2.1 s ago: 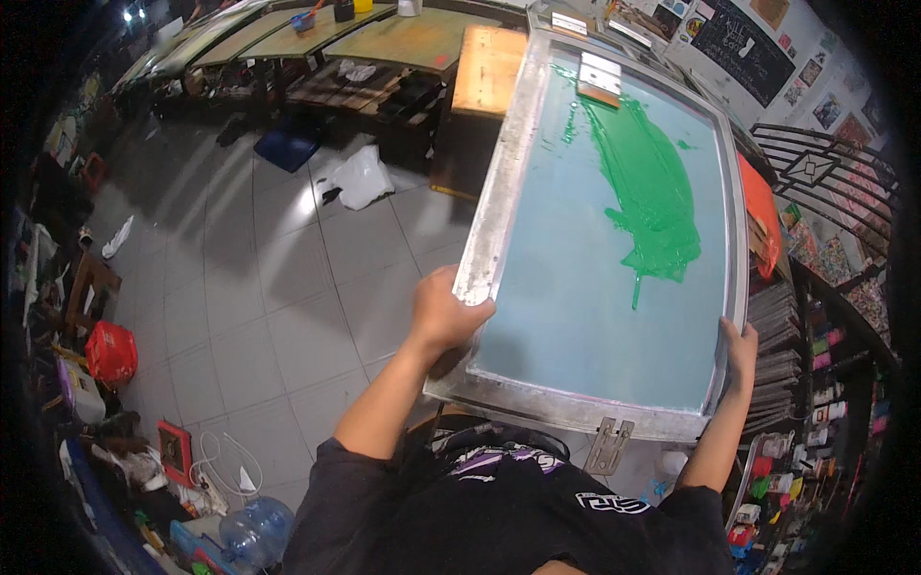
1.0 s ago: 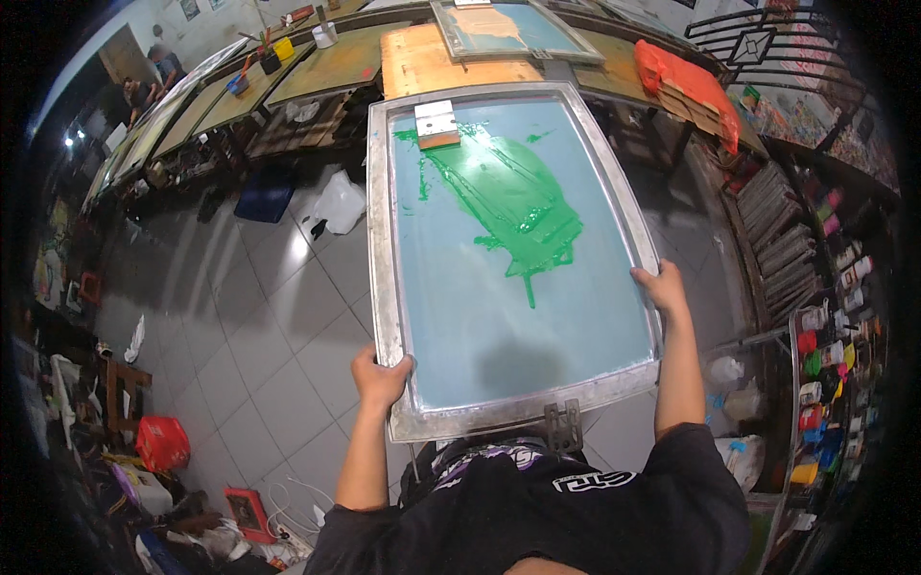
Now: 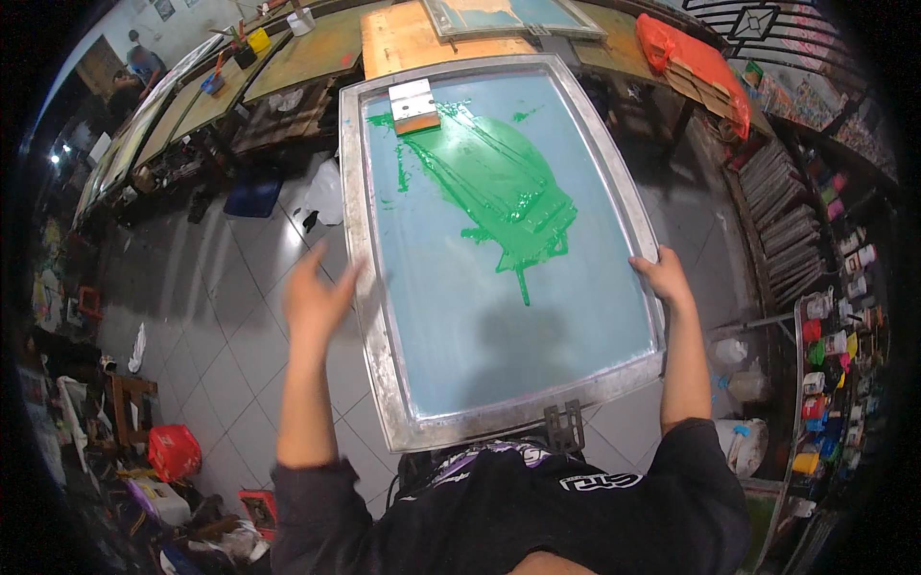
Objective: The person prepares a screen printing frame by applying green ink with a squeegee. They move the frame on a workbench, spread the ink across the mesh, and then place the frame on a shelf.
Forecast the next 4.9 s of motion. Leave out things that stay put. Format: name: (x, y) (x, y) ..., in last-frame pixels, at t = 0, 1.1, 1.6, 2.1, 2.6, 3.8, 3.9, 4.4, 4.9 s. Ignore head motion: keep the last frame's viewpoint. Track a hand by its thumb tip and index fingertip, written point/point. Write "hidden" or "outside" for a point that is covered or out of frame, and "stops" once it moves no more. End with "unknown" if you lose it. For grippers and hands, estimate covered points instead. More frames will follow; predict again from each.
metal screen printing frame with green ink: (502, 233) (488, 213) (492, 217) stops
white metal-handled squeegee: (413, 106) (397, 38) (351, 114) (343, 187) (479, 230) (495, 207) (491, 185) (474, 182) (450, 147)
left hand: (366, 270)/(324, 257) (396, 44)/(369, 35) (351, 166)/(287, 123) (345, 216)/(307, 194) (500, 257)/(436, 216) (520, 226)/(461, 192) (514, 203)/(459, 173) (475, 195)/(455, 184) (422, 189)/(426, 168)

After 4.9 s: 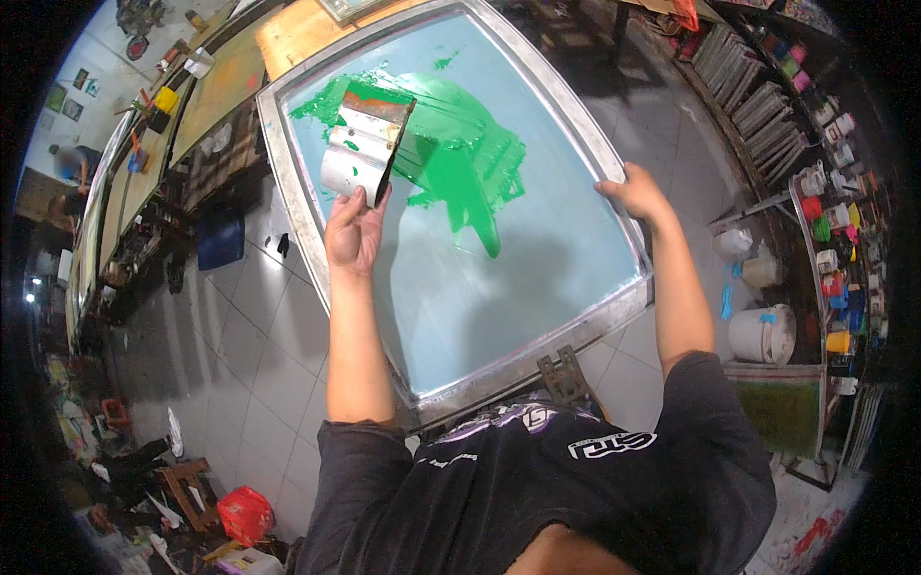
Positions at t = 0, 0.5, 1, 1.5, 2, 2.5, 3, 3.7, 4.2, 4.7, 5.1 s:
metal screen printing frame with green ink: (450, 187) (453, 189) (443, 194) (490, 171) (708, 253) (777, 427) (766, 500) (811, 484) (840, 464) (851, 468) (853, 463)
white metal-handled squeegee: (366, 142) (274, 222) (296, 237) (296, 203) (540, 72) (818, 303) (828, 423) (852, 418) (872, 389) hidden hidden
left hand: (357, 191)/(354, 167) (272, 270)/(271, 241) (296, 280)/(303, 255) (290, 260)/(305, 232) (507, 109)/(539, 105) (795, 282)/(802, 295) (825, 401)/(822, 414) (846, 404)/(844, 412) (868, 381)/(867, 388) (876, 396)/(876, 400) (874, 398)/(875, 400)
right hand: (600, 186)/(617, 174) (600, 181)/(627, 166) (604, 183)/(622, 175) (646, 217)/(663, 209) (753, 382)/(763, 385) (708, 543)/(705, 550) outside (747, 566)/(737, 572) (799, 534)/(788, 544) unknown

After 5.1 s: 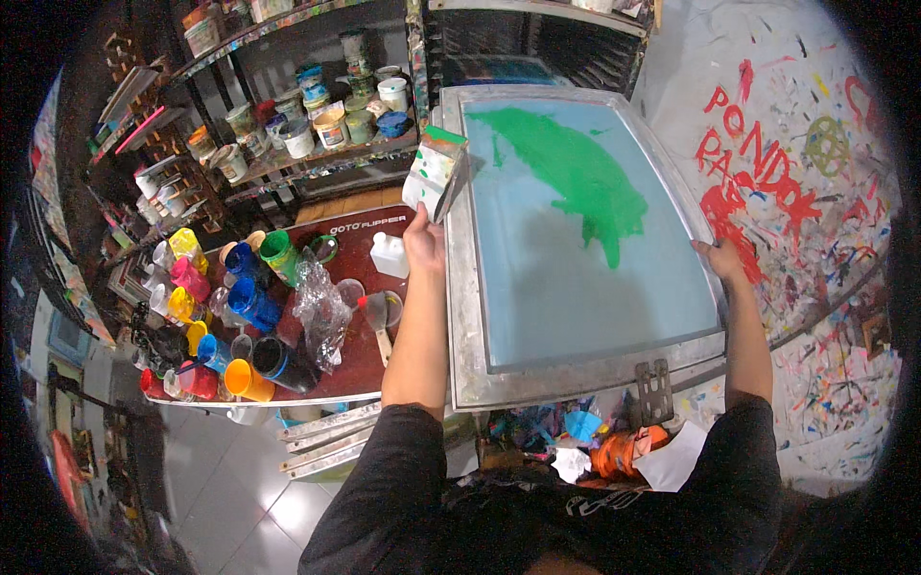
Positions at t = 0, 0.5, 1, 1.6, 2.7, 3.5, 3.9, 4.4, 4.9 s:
metal screen printing frame with green ink: (583, 221) (589, 222) (581, 210) (583, 193) (571, 191) (566, 183) (560, 185) (551, 168) (549, 164)
white metal-handled squeegee: (435, 172) (445, 176) (435, 160) (443, 147) (426, 145) (424, 142) (395, 142) (405, 178) (406, 178)
left hand: (421, 204)/(435, 190) (433, 205)/(444, 194) (423, 190)/(434, 184) (433, 176)/(441, 169) (418, 171)/(429, 164) (415, 166)/(427, 159) (385, 174)/(393, 166) (403, 220)/(411, 198) (403, 216)/(414, 201)
right hand: (695, 245)/(711, 249) (689, 239)/(704, 244) (674, 219)/(690, 223) (672, 198)/(691, 202) (659, 198)/(677, 206) (653, 190)/(671, 198) (644, 179)/(661, 187) (635, 167)/(650, 175) (634, 169)/(650, 174)

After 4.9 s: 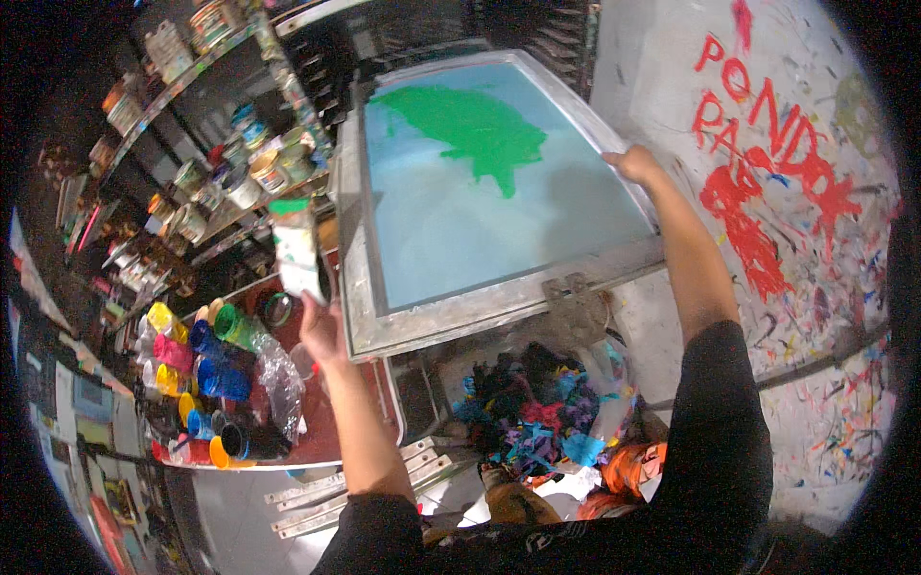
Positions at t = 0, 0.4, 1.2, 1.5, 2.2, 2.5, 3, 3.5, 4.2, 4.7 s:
metal screen printing frame with green ink: (495, 170) (498, 192) (527, 269) (526, 263) (526, 262) (528, 259) (528, 270) (532, 276) (527, 282) (521, 275)
white metal-handled squeegee: (296, 250) (317, 270) (325, 360) (312, 362) (305, 357) (306, 349) (306, 364) (331, 377) (336, 385) (332, 386)
left hand: (301, 296)/(313, 274) (316, 317)/(327, 288) (318, 422)/(329, 386) (309, 424)/(321, 386) (311, 417)/(321, 381) (308, 414)/(319, 379) (309, 428)/(318, 389) (327, 441)/(333, 404) (333, 444)/(347, 405) (330, 445)/(338, 404)
right hand: (605, 157)/(630, 158) (624, 172)/(650, 176) (693, 245)/(716, 247) (698, 236)/(721, 246) (682, 225)/(714, 224) (677, 226)/(708, 221) (675, 239)/(701, 245) (690, 255)/(718, 252) (689, 257)/(711, 260) (688, 250)/(711, 256)

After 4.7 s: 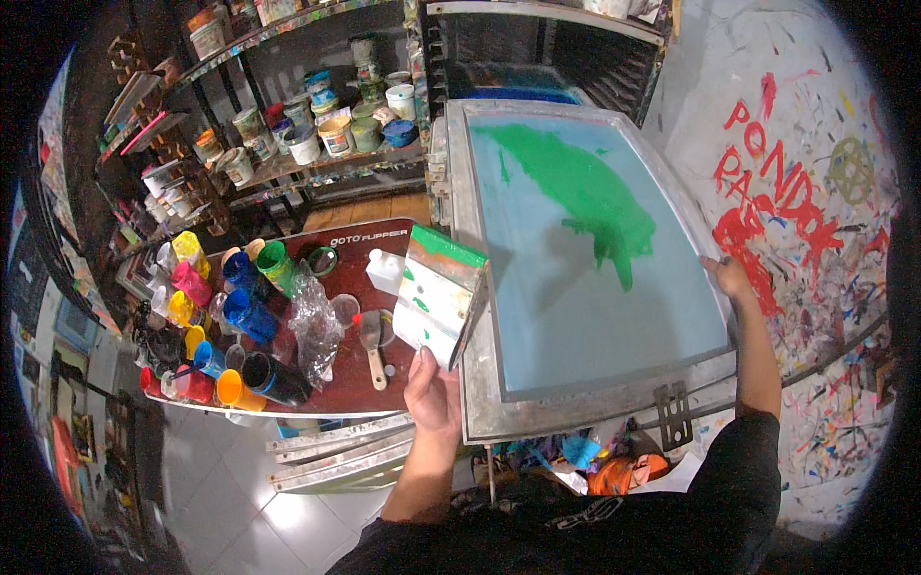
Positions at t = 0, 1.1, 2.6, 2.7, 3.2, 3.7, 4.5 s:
metal screen printing frame with green ink: (593, 241) (592, 244) (600, 224) (599, 226) (609, 244) (622, 217) (632, 192)
white metal-handled squeegee: (437, 295) (414, 283) (439, 258) (439, 258) (437, 292) (419, 257) (421, 211)
left hand: (423, 351)/(433, 317) (404, 336)/(414, 310) (428, 311)/(437, 285) (425, 314)/(435, 287) (421, 351)/(434, 317) (400, 329)/(421, 286) (401, 293)/(427, 251)
right hand: (704, 258)/(719, 268) (691, 251)/(711, 259) (699, 238)/(720, 243) (700, 239)/(721, 244) (719, 257)/(738, 262) (744, 233)/(758, 246) (747, 207)/(767, 218)

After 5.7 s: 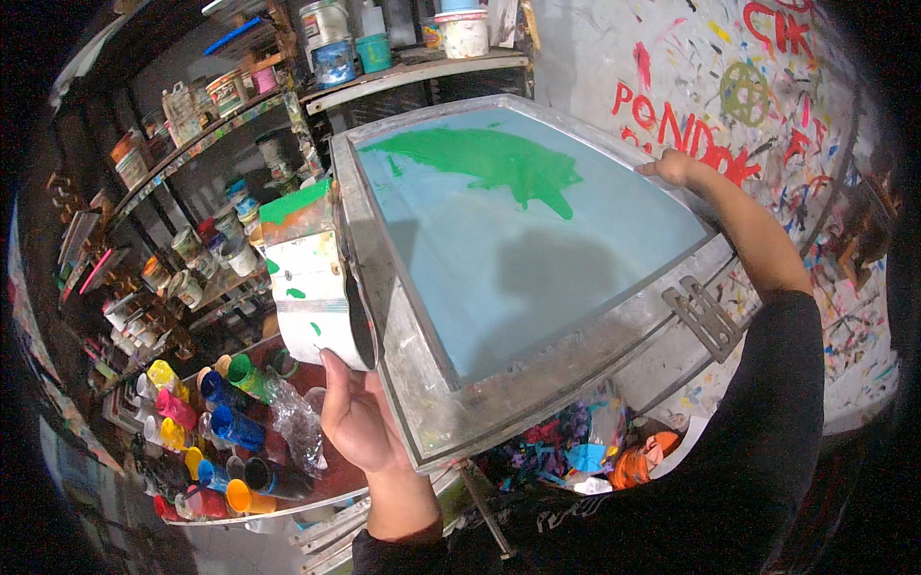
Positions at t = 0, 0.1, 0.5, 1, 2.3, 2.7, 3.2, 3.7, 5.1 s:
metal screen printing frame with green ink: (511, 210) (511, 210) (504, 198) (495, 192) (480, 189) (475, 186) (477, 178) (483, 183) (328, 466)
white metal-handled squeegee: (312, 276) (311, 271) (318, 255) (316, 239) (312, 229) (308, 223) (319, 225) (321, 234) outside
left hand: (316, 354)/(341, 307) (315, 352)/(336, 305) (326, 322)/(339, 289) (320, 291)/(338, 263) (321, 279)/(337, 256) (313, 276)/(330, 251) (328, 270)/(346, 249) (331, 275)/(349, 254) outside
right hand: (638, 171)/(663, 164) (633, 170)/(658, 162) (617, 170)/(639, 166) (598, 167)/(620, 165) (592, 161)/(617, 162) (591, 159)/(616, 158) (590, 144)/(615, 140) (590, 152)/(617, 154) (657, 324)/(676, 312)

